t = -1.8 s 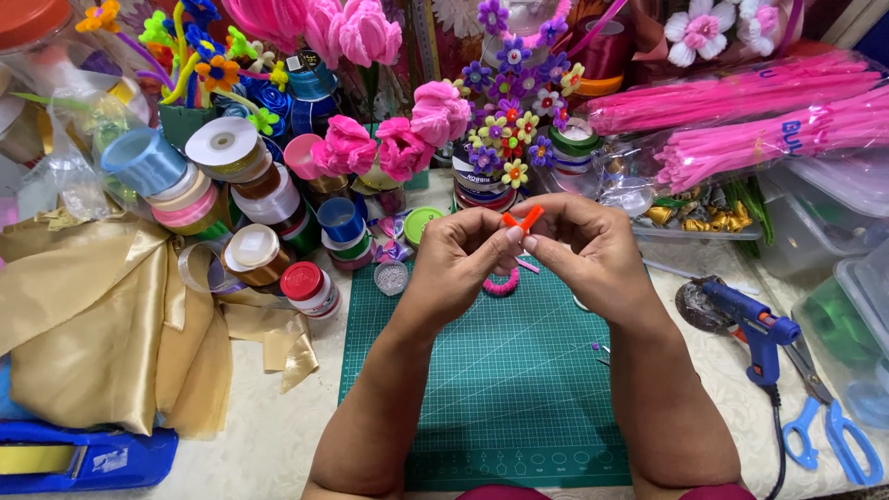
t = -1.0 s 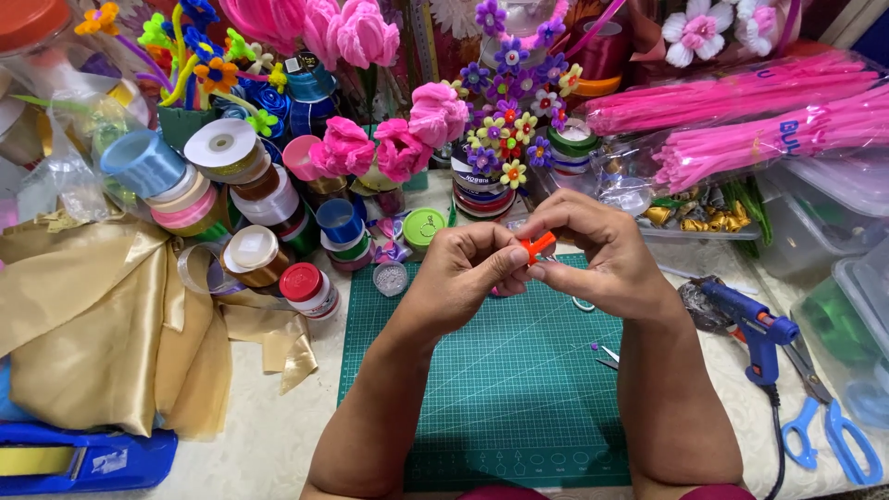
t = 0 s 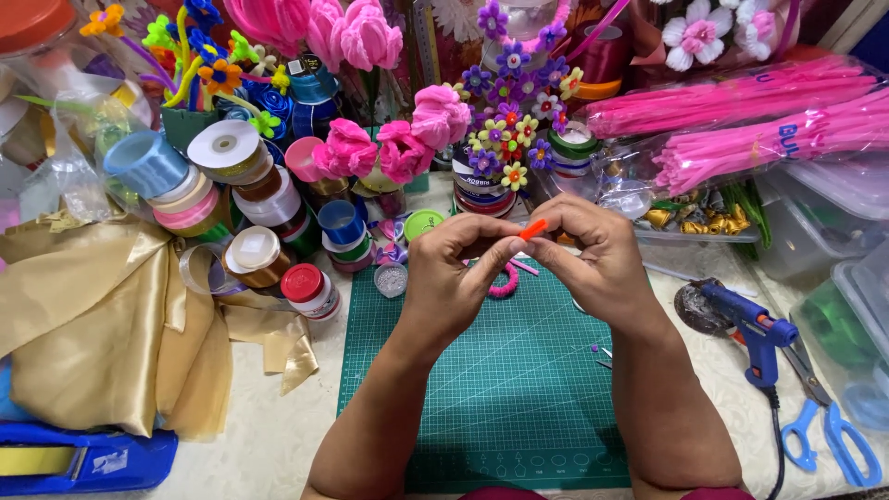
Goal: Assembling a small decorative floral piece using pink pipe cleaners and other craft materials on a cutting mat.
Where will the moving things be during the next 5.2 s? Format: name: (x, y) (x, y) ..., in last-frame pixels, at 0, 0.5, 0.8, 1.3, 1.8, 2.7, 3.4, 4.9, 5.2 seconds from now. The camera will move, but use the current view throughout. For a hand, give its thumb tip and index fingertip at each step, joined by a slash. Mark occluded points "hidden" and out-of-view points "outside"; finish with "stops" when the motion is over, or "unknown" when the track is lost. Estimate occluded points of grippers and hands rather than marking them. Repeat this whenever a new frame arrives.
short orange pipe cleaner piece: (532, 231) (520, 218) (523, 213) (523, 217) (524, 221) (544, 255) (532, 250) stops
short orange pipe cleaner piece: (532, 229) (520, 217) (523, 211) (523, 217) (520, 220) (544, 254) (531, 250) stops
left hand: (520, 237)/(521, 231) (509, 225)/(513, 230) (532, 227)/(531, 212) (528, 224)/(533, 215) (534, 228)/(535, 217) (538, 252)/(542, 255) (531, 249)/(524, 249) (525, 252)/(531, 259) (523, 249)/(529, 258)
right hand: (523, 239)/(520, 237) (516, 237)/(516, 243) (527, 222)/(522, 229) (543, 222)/(542, 208) (538, 220)/(540, 218) (532, 258)/(524, 229) (530, 242)/(540, 243) (546, 247)/(531, 241) (553, 241)/(538, 250)

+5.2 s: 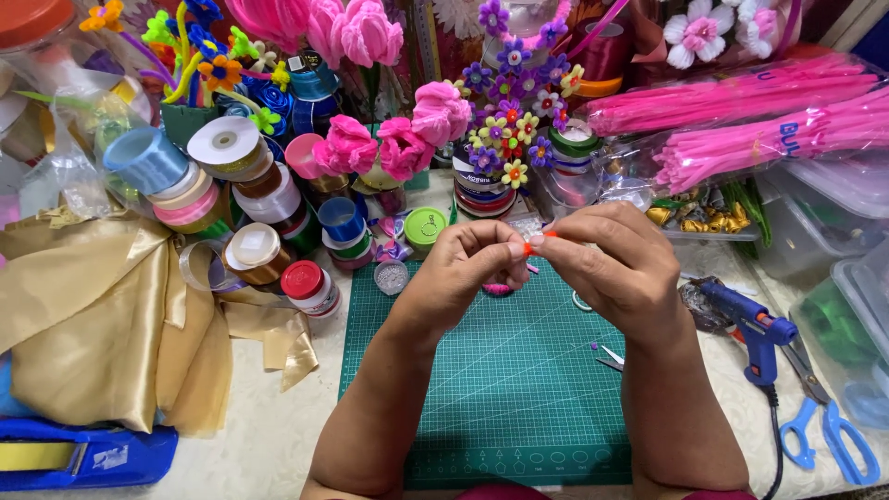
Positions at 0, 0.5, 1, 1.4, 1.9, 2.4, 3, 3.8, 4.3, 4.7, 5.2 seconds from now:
short orange pipe cleaner piece: (535, 244) (539, 245) (534, 237) (533, 227) (532, 228) (530, 225) (521, 233) (521, 236) (517, 242) (514, 236) (528, 274)
short orange pipe cleaner piece: (529, 247) (538, 243) (533, 235) (530, 227) (529, 228) (528, 225) (519, 232) (520, 235) (517, 237) (516, 226) (498, 217)
left hand: (520, 247)/(527, 256) (527, 251)/(534, 249) (529, 246)/(531, 232) (529, 242)/(529, 225) (516, 236)/(519, 213) (515, 231)/(517, 210) (515, 241)/(516, 238) (515, 242)/(515, 243) (511, 242)/(515, 240) (507, 227)/(512, 231) (492, 210)/(496, 210)
right hand: (549, 238)/(535, 247) (549, 234)/(543, 234) (553, 223)/(546, 232) (552, 225)/(536, 235) (549, 223)/(535, 233) (541, 224)/(528, 239) (532, 232)/(525, 251) (532, 232)/(524, 250) (530, 229)/(523, 251) (524, 231)/(521, 245) (534, 269)/(533, 273)

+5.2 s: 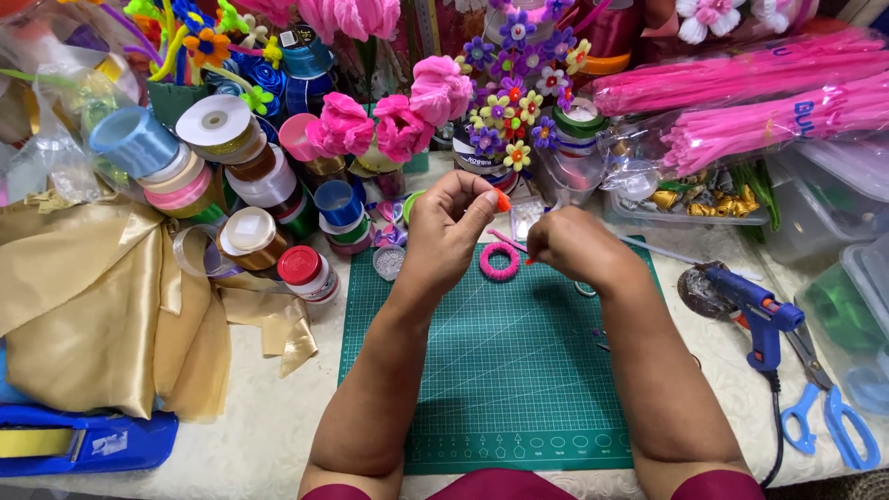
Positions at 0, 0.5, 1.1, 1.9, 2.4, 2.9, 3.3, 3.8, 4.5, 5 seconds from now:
short orange pipe cleaner piece: (501, 201) (507, 202) (518, 204) (520, 210) (522, 209) (534, 203) (549, 194) (542, 203) (560, 192) (547, 203)
fuzzy pink pipe cleaner ring: (499, 261) (499, 261) (499, 261) (499, 261) (499, 261) (502, 261) (515, 245) (529, 231) (535, 220) (530, 226)
left hand: (495, 194)/(499, 194) (502, 197)/(506, 197) (517, 215)/(507, 178) (520, 211)/(500, 164) (519, 211)/(498, 155) (501, 250)/(499, 234) (505, 236)/(507, 230) (543, 212)/(545, 201) (536, 205)/(547, 188) (546, 212)/(547, 192)
right hand: (537, 255)/(536, 259) (522, 215)/(511, 212) (527, 206)/(520, 212) (529, 207)/(525, 217) (526, 218)/(524, 210) (532, 205)/(530, 190) (548, 197)/(550, 181) (543, 201)/(548, 188) (566, 187)/(568, 179) (549, 196)/(552, 187)

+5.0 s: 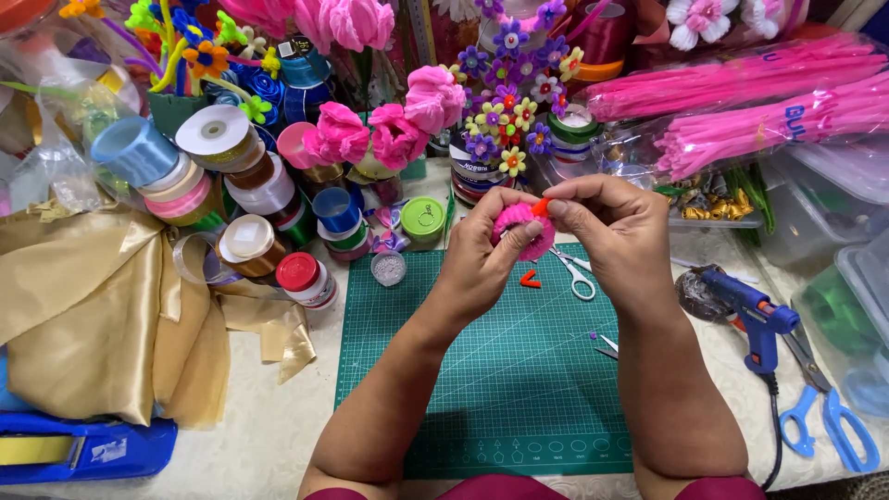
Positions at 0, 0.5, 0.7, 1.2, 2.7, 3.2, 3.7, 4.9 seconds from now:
short orange pipe cleaner piece: (540, 208) (542, 206) (544, 208) (546, 210) (544, 206) (552, 235) (548, 244) (545, 234)
fuzzy pink pipe cleaner ring: (524, 232) (524, 231) (523, 232) (518, 232) (517, 234) (521, 261) (516, 265) (510, 251)
left hand: (539, 217)/(541, 198) (542, 221)/(538, 202) (543, 222)/(539, 202) (541, 222)/(537, 197) (539, 216)/(543, 190) (544, 243)/(551, 226) (542, 258)/(550, 240) (542, 256)/(537, 228)
right hand: (543, 202)/(545, 193) (547, 201)/(551, 192) (551, 201)/(555, 193) (553, 203)/(557, 195) (549, 203)/(549, 194) (554, 231)/(557, 225) (557, 237)/(556, 236) (558, 227)/(556, 223)

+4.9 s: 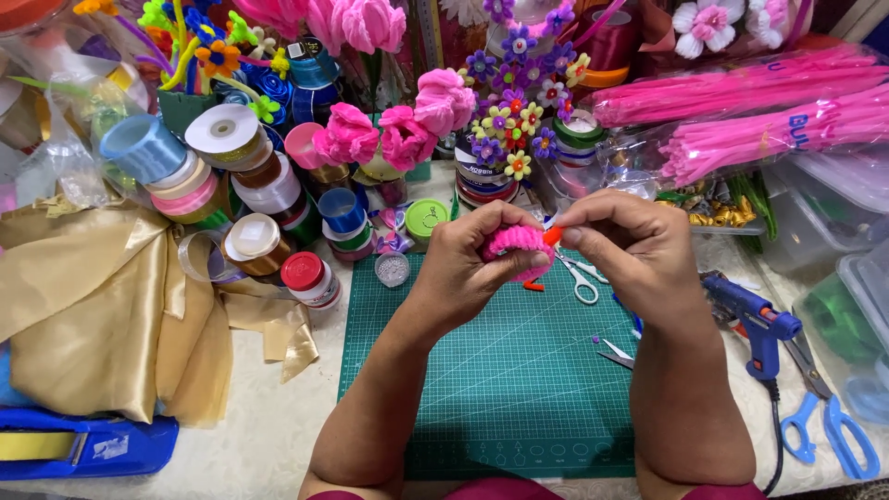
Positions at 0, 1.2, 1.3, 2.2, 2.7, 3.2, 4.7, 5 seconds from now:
short orange pipe cleaner piece: (533, 286) (533, 286) (533, 286) (541, 239) (544, 219) (572, 197) (541, 213) (539, 216)
short orange pipe cleaner piece: (551, 236) (546, 230) (544, 226) (527, 207) (524, 208) (523, 258) (538, 221) (533, 225)
fuzzy pink pipe cleaner ring: (517, 253) (523, 251) (521, 249) (503, 245) (497, 242) (493, 291) stops
left hand: (548, 258)/(543, 230) (552, 241)/(548, 221) (549, 236)/(547, 221) (518, 206)/(522, 215) (516, 209)/(518, 218) (520, 261)/(518, 265) (531, 218)/(542, 210) (530, 220)/(542, 215)
right hand: (564, 230)/(562, 225) (560, 225)/(555, 223) (556, 224)/(552, 221) (519, 276)/(513, 259) (541, 221)/(543, 206) (570, 199)/(572, 180) (537, 219)/(547, 192) (535, 224)/(542, 205)

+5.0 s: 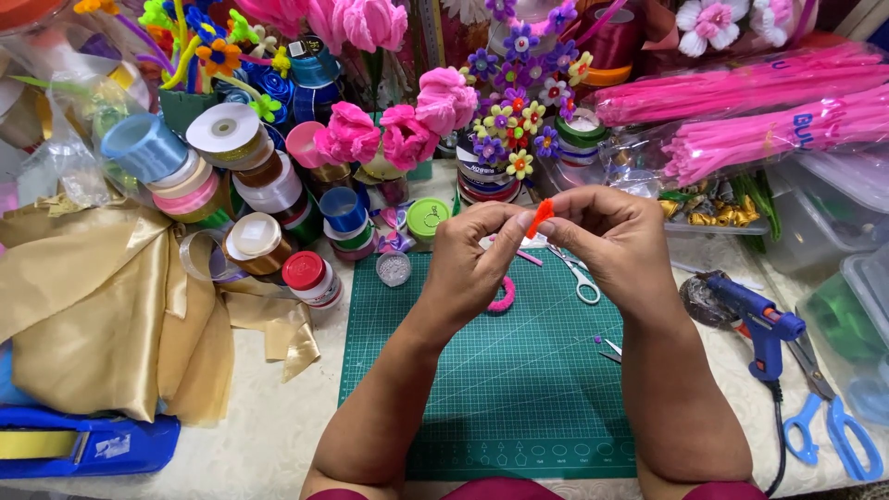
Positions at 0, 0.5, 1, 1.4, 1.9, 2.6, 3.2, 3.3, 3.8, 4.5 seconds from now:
short orange pipe cleaner piece: (540, 217) (540, 215) (539, 216) (527, 219) (527, 244) (534, 226) (533, 212) (531, 212) (533, 245) (537, 277)
short orange pipe cleaner piece: (535, 225) (537, 215) (537, 217) (523, 219) (518, 216) (535, 214) (530, 223) (531, 226) (491, 247) (491, 247)
short light pink pipe cleaner piece: (529, 257) (529, 257) (529, 257) (529, 257) (529, 257) (529, 257) (529, 257) (529, 257) (529, 257) (498, 199)
left hand: (532, 220)/(544, 215) (529, 222)/(538, 222) (529, 224)/(537, 223) (530, 225)/(532, 219) (516, 209)/(515, 200) (528, 212)/(533, 211) (521, 215)/(526, 219) (522, 214)/(526, 220) (484, 241)/(481, 239) (495, 222)/(501, 210)
right hand: (536, 225)/(543, 206) (535, 228)/(536, 216) (535, 228)/(535, 221) (532, 236)/(532, 227) (531, 246)/(523, 238) (541, 227)/(535, 202) (534, 211)/(529, 202) (536, 209)/(530, 204) (542, 237)/(539, 237) (523, 213)/(524, 188)

